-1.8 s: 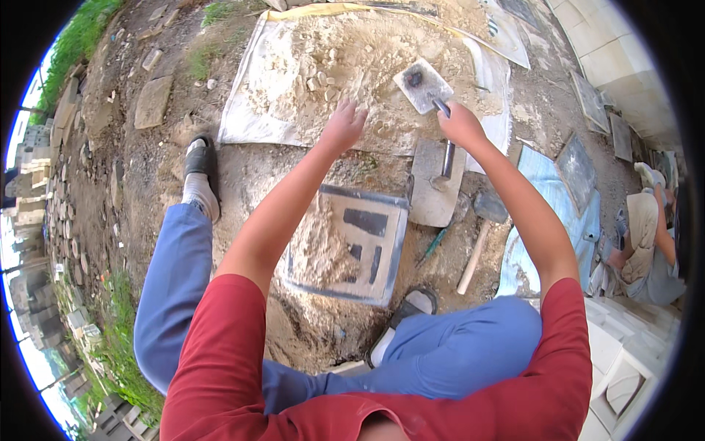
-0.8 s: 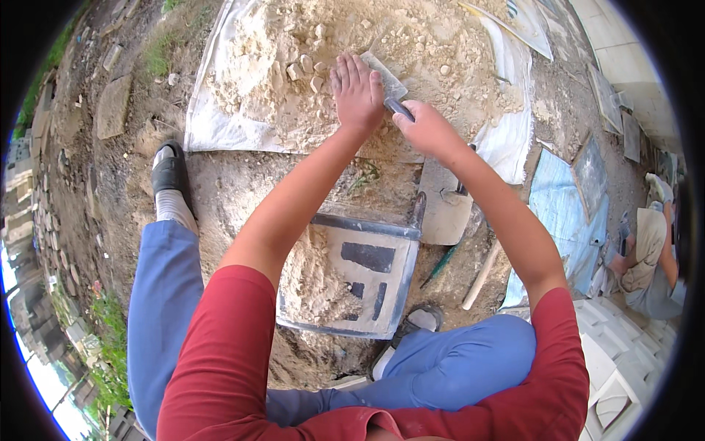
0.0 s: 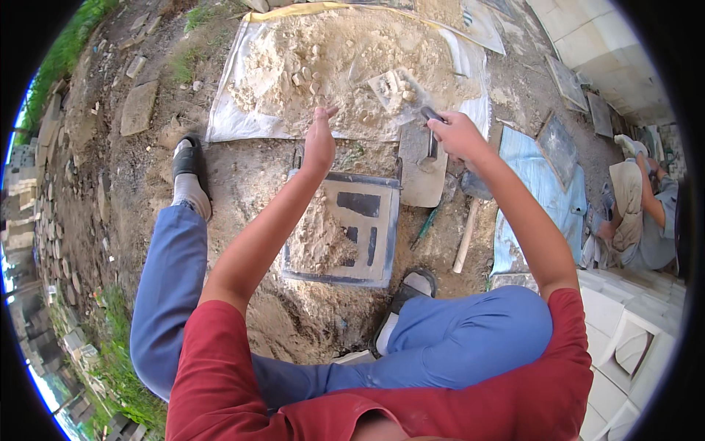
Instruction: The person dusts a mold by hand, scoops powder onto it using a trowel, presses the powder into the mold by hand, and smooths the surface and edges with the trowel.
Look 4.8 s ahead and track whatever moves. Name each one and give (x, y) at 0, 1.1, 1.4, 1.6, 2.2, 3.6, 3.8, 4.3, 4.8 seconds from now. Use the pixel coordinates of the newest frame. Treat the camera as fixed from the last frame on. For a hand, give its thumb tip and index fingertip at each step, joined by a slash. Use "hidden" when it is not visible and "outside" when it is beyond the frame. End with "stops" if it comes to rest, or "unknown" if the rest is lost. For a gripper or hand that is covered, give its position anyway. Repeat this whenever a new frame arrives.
square-bladed trowel with dark handle: (403, 97) (382, 30) (361, 47) (355, 45) (357, 61) (390, 49) (392, 49) (384, 33) (369, 35)
left hand: (317, 106)/(334, 105) (330, 60)/(324, 50) (331, 74)/(324, 60) (322, 71)/(316, 57) (316, 74)/(311, 62) (327, 77)/(325, 73) (327, 77)/(325, 73) (330, 77)/(326, 66) (358, 69)/(337, 57)
right hand: (426, 124)/(429, 129) (398, 56)/(403, 46) (381, 71)/(383, 61) (381, 72)/(382, 61) (386, 89)/(383, 73) (409, 81)/(411, 70) (411, 79)/(412, 67) (400, 62)/(403, 53) (387, 61)/(392, 58)

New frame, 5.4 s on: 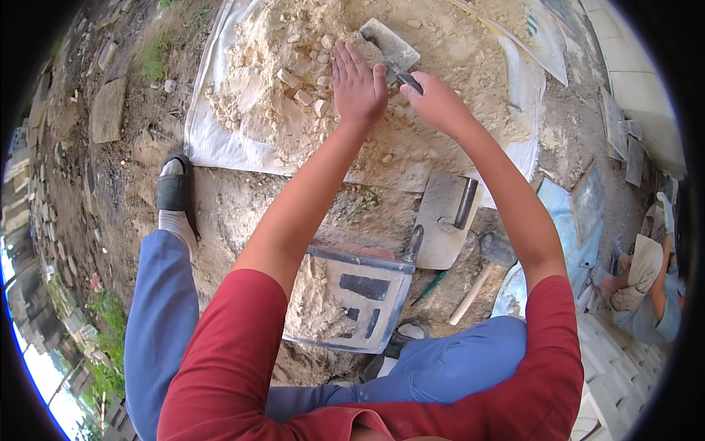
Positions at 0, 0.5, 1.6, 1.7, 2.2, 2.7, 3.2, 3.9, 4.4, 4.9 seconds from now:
square-bladed trowel with dark handle: (390, 52) (408, 69) (431, 226) (417, 291) (363, 349) (351, 358) (351, 376) (440, 356) (417, 93) (412, 76)
right hand: (405, 85)/(411, 88) (418, 87)/(414, 92) (478, 267)/(462, 261) (453, 315)/(442, 307) (380, 351)/(379, 351) (372, 351)/(374, 358) (380, 373)/(382, 368) (472, 358)/(471, 359) (422, 116)/(423, 118) (415, 135)/(424, 116)

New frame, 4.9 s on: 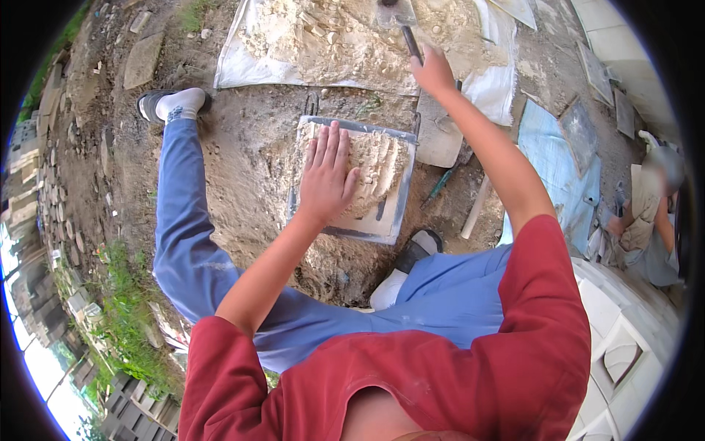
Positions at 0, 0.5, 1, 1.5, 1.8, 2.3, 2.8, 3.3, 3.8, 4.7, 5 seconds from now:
square-bladed trowel with dark handle: (400, 17) (398, 17) (398, 17) (398, 17) (398, 17) (398, 17) (394, 10) (443, 84) (450, 145) (446, 125) (444, 128)
left hand: (355, 166)/(339, 130) (325, 168)/(312, 134) (332, 164)/(322, 131) (334, 166)/(325, 133) (359, 186)/(341, 150) (386, 178)/(375, 141) (378, 166)/(361, 130) (369, 152)/(359, 123) (348, 130)/(350, 124) (365, 171)/(374, 167) (361, 166)/(372, 164)
right hand: (407, 57)/(414, 47) (358, 152)/(377, 114) (354, 210)/(370, 172) (357, 228)/(357, 190) (380, 188)/(386, 152) (409, 58)/(427, 45) (409, 42)/(419, 44) (475, 148)/(481, 153) (460, 186)/(464, 193) (447, 175)/(450, 175) (445, 178)/(452, 179)

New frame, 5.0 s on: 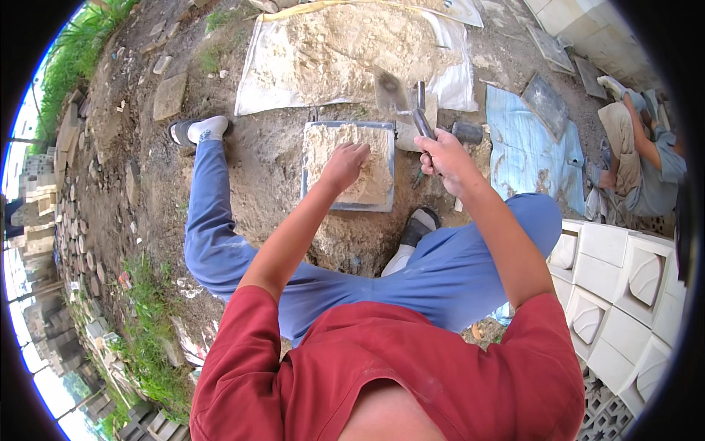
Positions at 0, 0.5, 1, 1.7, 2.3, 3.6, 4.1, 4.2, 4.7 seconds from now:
square-bladed trowel with dark handle: (398, 97) (406, 101) (408, 110) (415, 109) (420, 110) (407, 111) (410, 114) stops
left hand: (357, 158)/(365, 155) (364, 144)/(366, 139) (357, 149)/(361, 144) (380, 174)/(376, 144) (386, 154)/(373, 125) (335, 145)/(315, 121) (361, 147)/(350, 121) (363, 145)/(351, 120) (379, 150)/(368, 122)
right hand: (414, 139)/(420, 140) (419, 140)/(426, 142) (421, 143)/(426, 145) (427, 146)/(431, 149) stops

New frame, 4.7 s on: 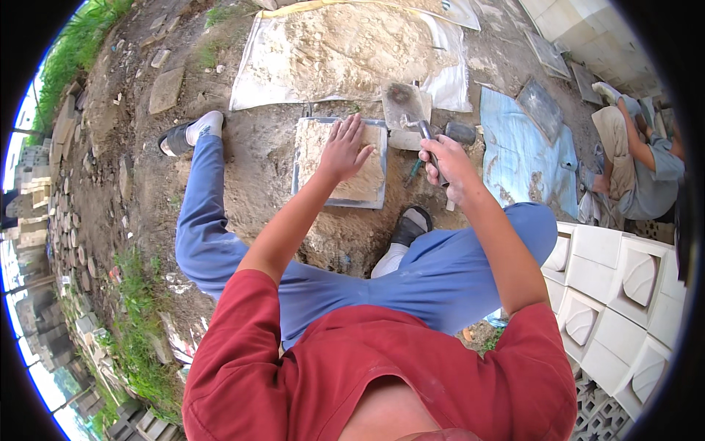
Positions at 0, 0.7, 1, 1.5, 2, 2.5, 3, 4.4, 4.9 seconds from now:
square-bladed trowel with dark handle: (407, 111) (417, 109) (410, 110) (416, 109) (422, 107) (423, 110) (420, 113) (400, 101) (411, 101)
left hand: (373, 148)/(363, 120) (376, 155)/(368, 129) (376, 147)/(376, 128) (372, 141)/(370, 138) (367, 144)/(368, 138) (369, 180)/(371, 176) (376, 203)/(374, 171) (342, 190)/(324, 164) (329, 197)/(316, 170)

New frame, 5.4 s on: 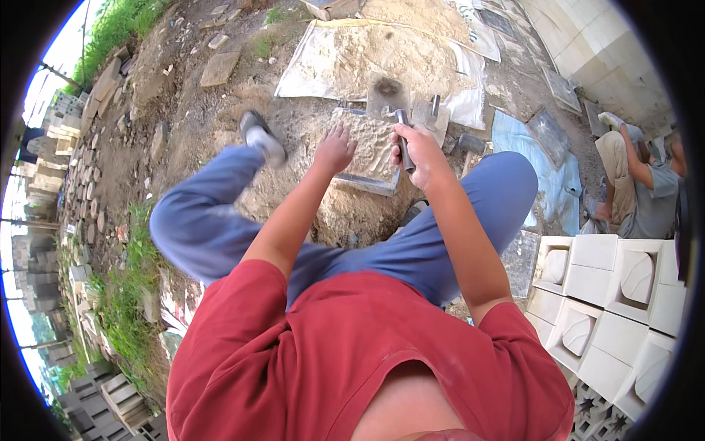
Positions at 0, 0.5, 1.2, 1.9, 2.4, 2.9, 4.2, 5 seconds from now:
square-bladed trowel with dark handle: (390, 104) (381, 115) (387, 132) (343, 118) (340, 131) (338, 133) (336, 142) (334, 144)
left hand: (356, 143)/(345, 126) (341, 127)/(332, 112) (342, 132)/(343, 116) (371, 99)/(369, 111) (379, 115)/(372, 123) (379, 111)/(371, 123) (376, 129)/(386, 118) (372, 128)/(389, 118)
right hand: (398, 124)/(397, 132) (392, 139)/(392, 146) (380, 151)/(378, 161) (338, 134)/(341, 148) (329, 145)/(331, 161) (326, 143)/(322, 158) (322, 145)/(309, 171) (321, 150)/(309, 175)

